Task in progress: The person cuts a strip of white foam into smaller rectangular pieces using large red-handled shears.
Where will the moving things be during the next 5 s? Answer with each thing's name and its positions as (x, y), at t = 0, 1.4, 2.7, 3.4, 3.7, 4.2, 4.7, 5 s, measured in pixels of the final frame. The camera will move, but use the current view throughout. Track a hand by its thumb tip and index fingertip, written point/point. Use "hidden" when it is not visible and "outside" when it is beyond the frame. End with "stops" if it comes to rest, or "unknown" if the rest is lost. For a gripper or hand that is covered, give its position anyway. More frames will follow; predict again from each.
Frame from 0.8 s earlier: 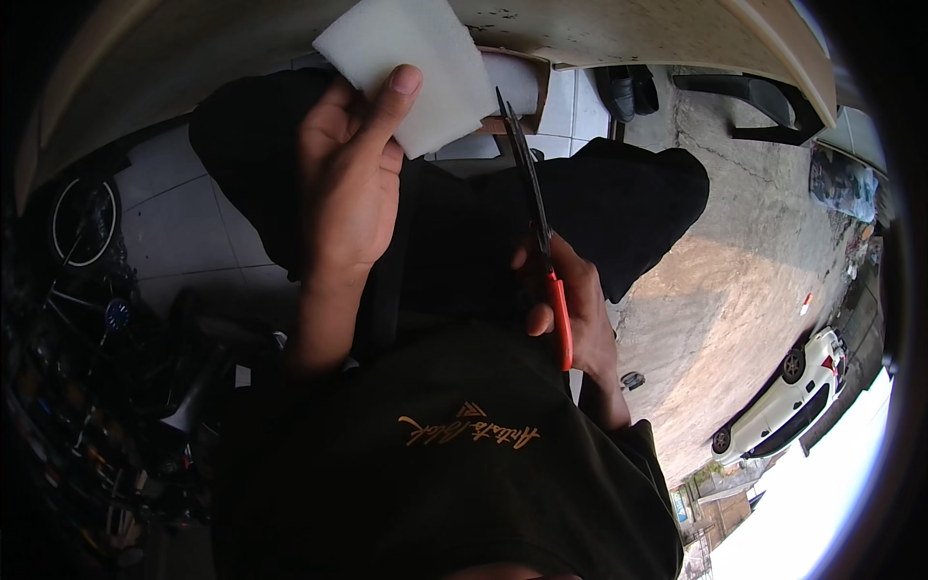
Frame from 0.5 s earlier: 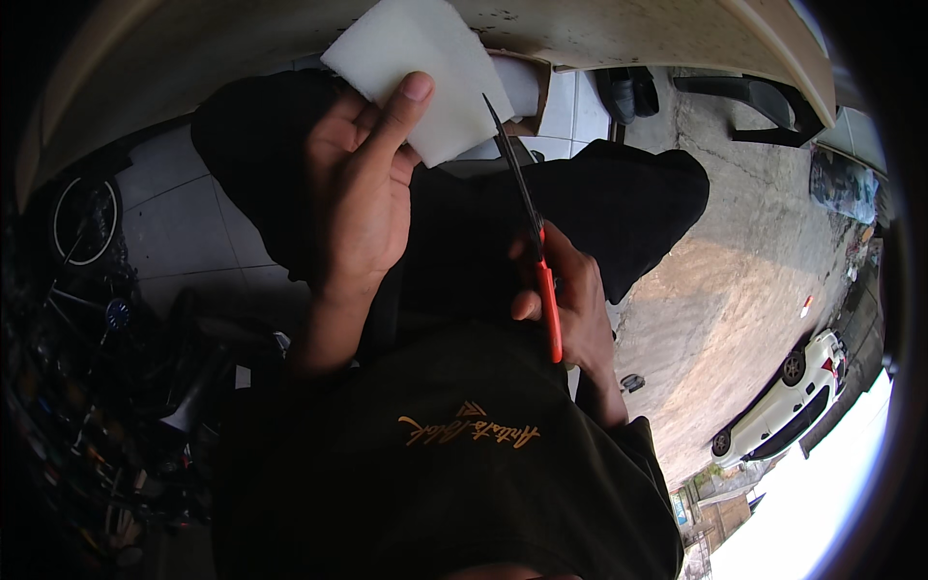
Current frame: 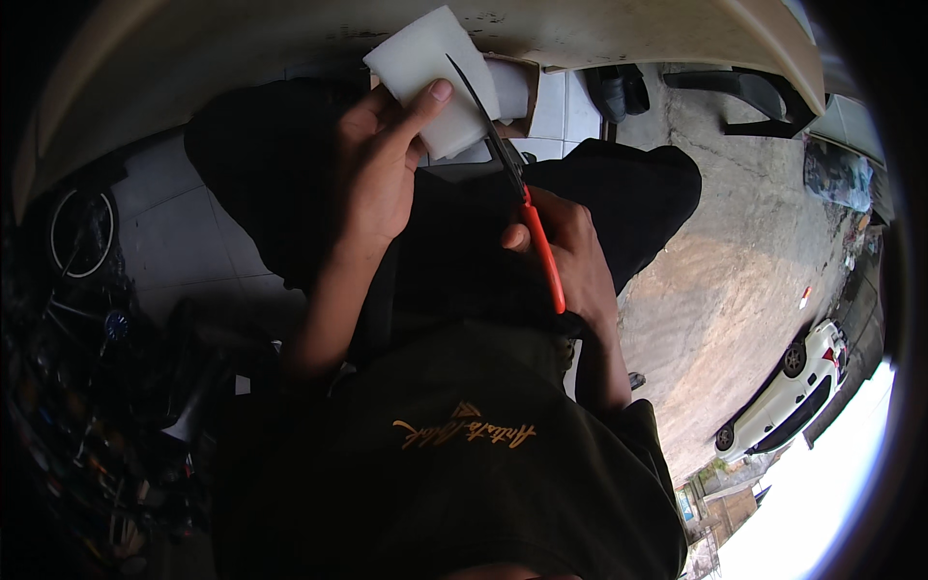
white foam block: (432, 78) (442, 80) (448, 115) (452, 118) (449, 116) (451, 109) (451, 113) (447, 119)
red-handled shears: (522, 193) (484, 109) (481, 118) (490, 116) (487, 113) (487, 109) (490, 112) (496, 119)
left hand: (441, 86)/(440, 74) (446, 71)/(439, 66) (450, 91)/(444, 100) (456, 99)/(445, 108) (452, 95)/(442, 105) (449, 86)/(445, 93) (451, 91)/(446, 97) (447, 96)/(443, 102)
right hand: (490, 234)/(527, 225) (468, 116)/(491, 140) (476, 124)/(487, 132) (477, 121)/(502, 131) (476, 112)/(504, 142) (478, 107)/(511, 142) (479, 118)/(500, 129) (481, 117)/(519, 148)

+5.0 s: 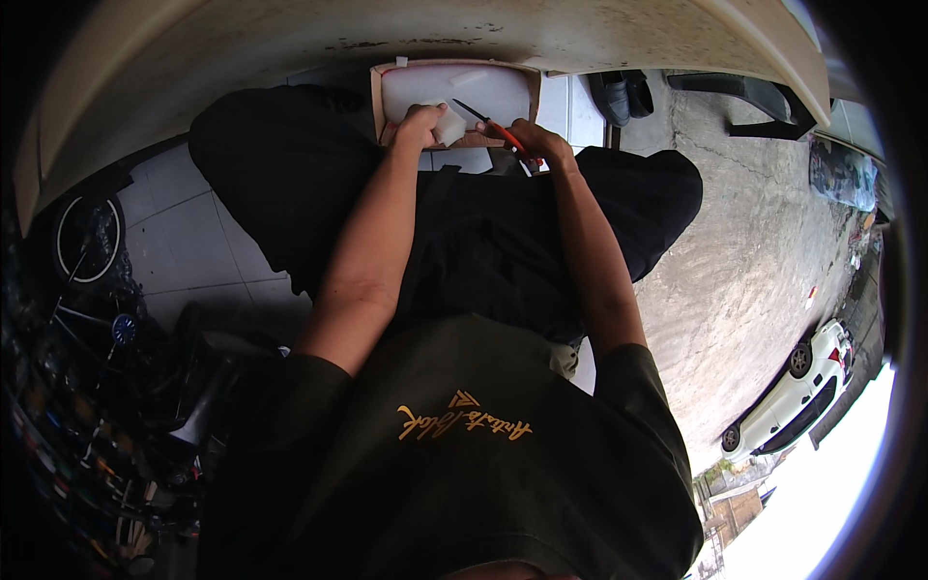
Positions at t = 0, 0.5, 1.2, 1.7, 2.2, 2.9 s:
white foam block: (448, 126) hidden hidden (426, 141) stops
red-handled shears: (496, 128) (497, 125) (501, 126) (513, 117) (493, 113) (494, 112)
left hand: (447, 103)/(443, 109) (411, 100)/(391, 61) (412, 98)/(389, 62) (424, 136)/(412, 102) (428, 145)/(425, 131) (432, 143)/(429, 128)
right hand: (480, 126)/(519, 155) (481, 129)/(529, 156) (487, 132)/(506, 139) (494, 125)/(533, 131) (482, 117)/(511, 123) (488, 117)/(508, 120)

